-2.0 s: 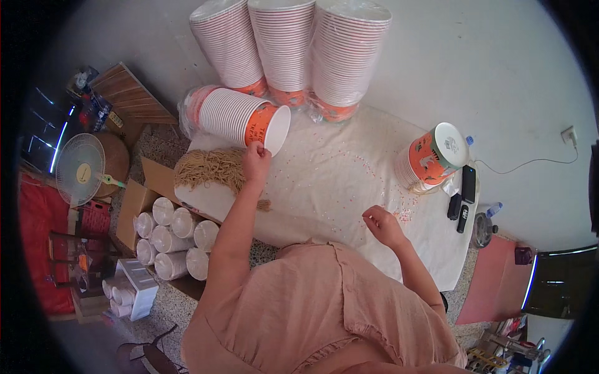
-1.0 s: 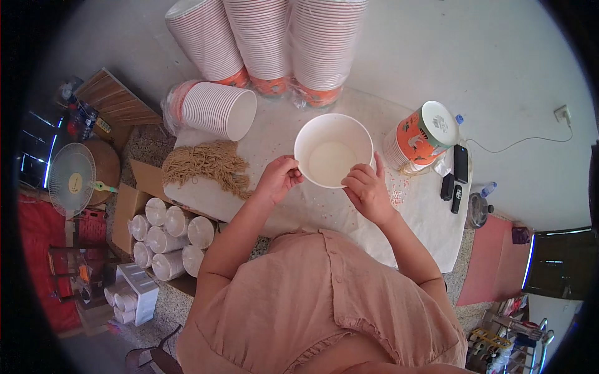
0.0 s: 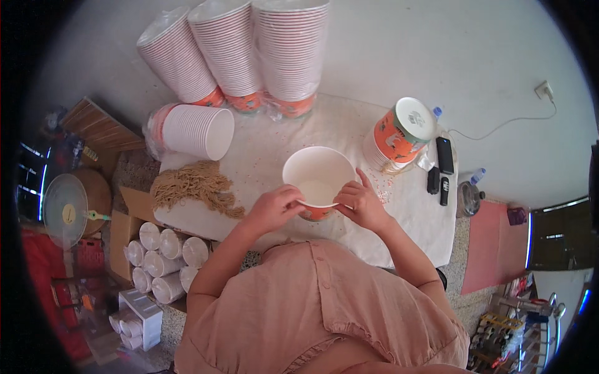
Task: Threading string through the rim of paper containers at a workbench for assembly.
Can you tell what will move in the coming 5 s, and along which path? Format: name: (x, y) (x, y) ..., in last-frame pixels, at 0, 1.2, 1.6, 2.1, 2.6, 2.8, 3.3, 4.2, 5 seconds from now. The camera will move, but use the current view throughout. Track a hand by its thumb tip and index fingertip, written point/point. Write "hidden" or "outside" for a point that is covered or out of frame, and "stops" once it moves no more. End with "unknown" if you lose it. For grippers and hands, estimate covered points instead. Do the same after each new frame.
orange printed paper bucket: (319, 180) (320, 174) (309, 189) (321, 181) (320, 195) (322, 190) (321, 175) stops
piece of brown twine: hidden hidden hidden hidden hidden hidden hidden (217, 198) (239, 191)
left hand: (302, 208)/(301, 202) (307, 212)/(301, 198) (291, 205)/(280, 191) (310, 208)/(301, 194) (294, 200)/(290, 184) (311, 204)/(307, 193) (293, 199)/(293, 190) (232, 204)/(229, 204) (272, 192)/(269, 190)
right hand: (339, 208)/(339, 203) (331, 207)/(331, 202) (343, 198)/(343, 192) (333, 207)/(330, 202) (347, 195)/(342, 191) (340, 198)/(335, 193) (327, 207)/(327, 205) (325, 211)/(324, 208) (323, 212)/(324, 207)

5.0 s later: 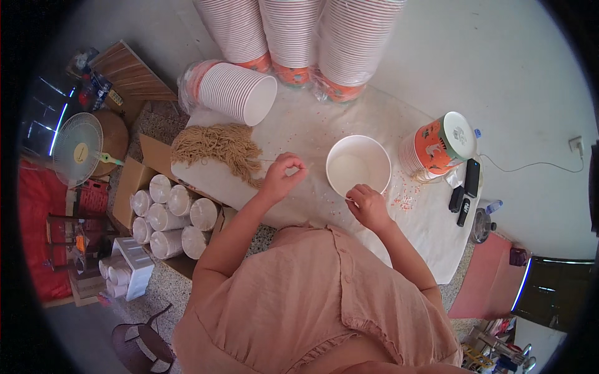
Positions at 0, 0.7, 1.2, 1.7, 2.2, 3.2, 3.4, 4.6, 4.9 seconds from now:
piece of brown twine: (270, 162) (339, 186) (339, 184) (338, 185) (339, 184) (315, 180) (317, 180) (300, 179) (300, 181)
left hand: (304, 170)/(301, 168) (340, 187)/(340, 190) (344, 187)/(343, 186) (343, 187)/(343, 184) (341, 188)/(339, 186) (328, 180)/(326, 180) (334, 181)/(331, 180) (331, 181)/(333, 183) (330, 183)/(332, 188)
right hand: (350, 203)/(352, 198) (351, 190)/(348, 180) (352, 181)/(355, 186) (353, 173)/(352, 191) (348, 184)/(350, 188) (360, 187)/(362, 185) (357, 188)/(360, 185) (346, 195)/(348, 194) (344, 199)/(347, 198)

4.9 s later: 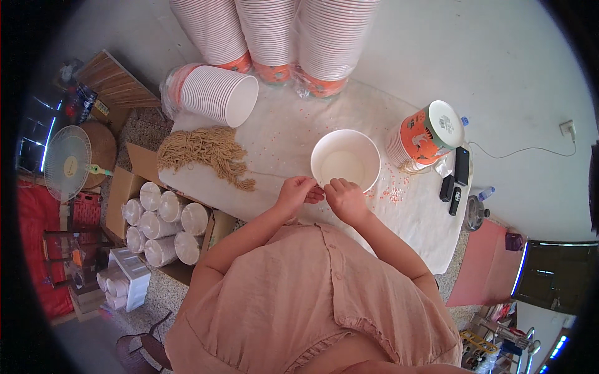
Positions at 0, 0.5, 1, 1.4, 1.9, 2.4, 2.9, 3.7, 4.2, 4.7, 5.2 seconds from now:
orange printed paper bucket: (345, 163) (344, 167) (351, 167) (362, 164) stops
piece of brown twine: (285, 180) (286, 179) (292, 179) (332, 176) (372, 182) (335, 181) (346, 175) (343, 175) (349, 172) stops
left hand: (316, 180)/(319, 185) (316, 186)/(317, 192) (321, 182)/(320, 189) (316, 181)/(315, 181) (315, 182)/(315, 185) (315, 175)/(318, 179) (304, 182)/(314, 178) (325, 166)/(327, 169) (344, 181)/(343, 181) (338, 175)/(339, 178) (336, 177)/(336, 178)
right hand: (331, 195)/(334, 194) (328, 192)/(328, 188) (330, 185)/(331, 184) (399, 170)/(401, 167) (432, 178)/(431, 173) (348, 188)/(348, 184) (370, 172)/(371, 172) (362, 179)/(362, 176) (353, 171)/(352, 169) (352, 179)/(352, 173) (366, 172)/(367, 172)

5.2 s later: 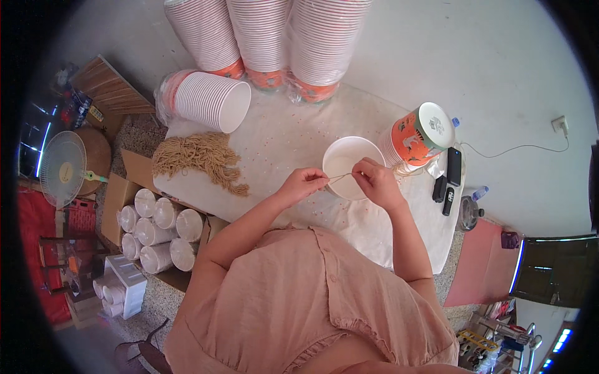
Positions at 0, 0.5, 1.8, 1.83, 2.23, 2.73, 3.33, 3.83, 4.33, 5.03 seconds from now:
piece of brown twine: (340, 177) (336, 182) (333, 184) (333, 184) (329, 183) (329, 184) (332, 181) (334, 179) (333, 181) (334, 184)
right hand: (358, 175)/(359, 174) (345, 181)/(346, 180) (335, 182)/(335, 191) (335, 181)/(334, 191) (332, 183)/(335, 179) (333, 185)/(333, 180) (337, 180)/(336, 179) (343, 178)/(341, 178) (339, 182)/(339, 180) (339, 183)/(340, 185)

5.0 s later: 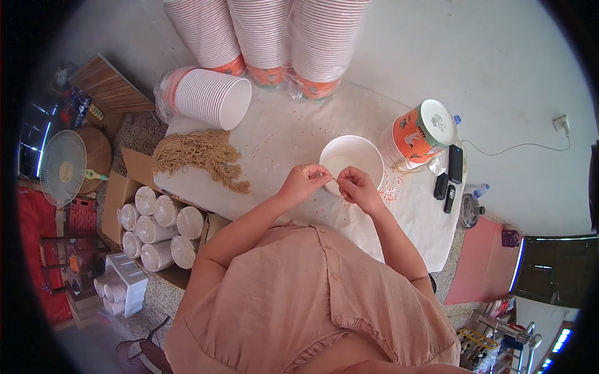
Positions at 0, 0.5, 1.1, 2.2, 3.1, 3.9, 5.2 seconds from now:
orange printed paper bucket: (352, 165) (352, 165) (352, 165) (352, 165) (352, 165) (358, 152) (360, 150)
piece of brown twine: (335, 180) (336, 183) (333, 182) (332, 190) (327, 194) (326, 192) (357, 165)
left hand: (329, 178)/(328, 178) (328, 177)/(326, 178) (318, 177)/(317, 177) (329, 192)/(331, 196) (329, 176)/(328, 178) (332, 167)/(331, 166) (345, 188)/(352, 175)
right hand: (340, 179)/(341, 182) (341, 185)/(343, 186) (344, 185)/(343, 186) (337, 201)/(337, 199) (331, 215)/(333, 215) (322, 224)/(326, 222) (375, 166)/(375, 166)

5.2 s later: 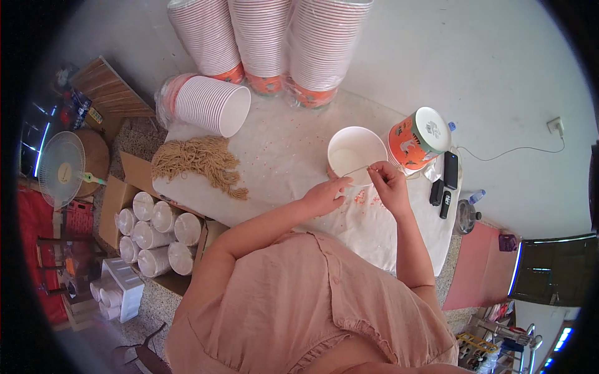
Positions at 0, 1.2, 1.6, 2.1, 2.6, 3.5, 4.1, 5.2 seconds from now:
orange printed paper bucket: (357, 157) (326, 158) stops
piece of brown twine: (354, 172) (315, 181) (306, 173) (302, 202) (316, 195) (329, 183) (327, 188) (298, 179)
left hand: (342, 195)/(348, 183) (317, 184)/(315, 182) (294, 171)/(291, 169) (282, 195)/(281, 191) (321, 194)/(323, 203) (320, 183)/(320, 183) (323, 189)/(324, 190) (299, 183)/(297, 182)
right hand: (371, 173)/(371, 173) (348, 200)/(344, 195) (353, 196)/(352, 196) (325, 216)/(326, 214) (323, 208)/(321, 204) (340, 185)/(340, 184) (332, 192)/(331, 188) (344, 187)/(342, 181)

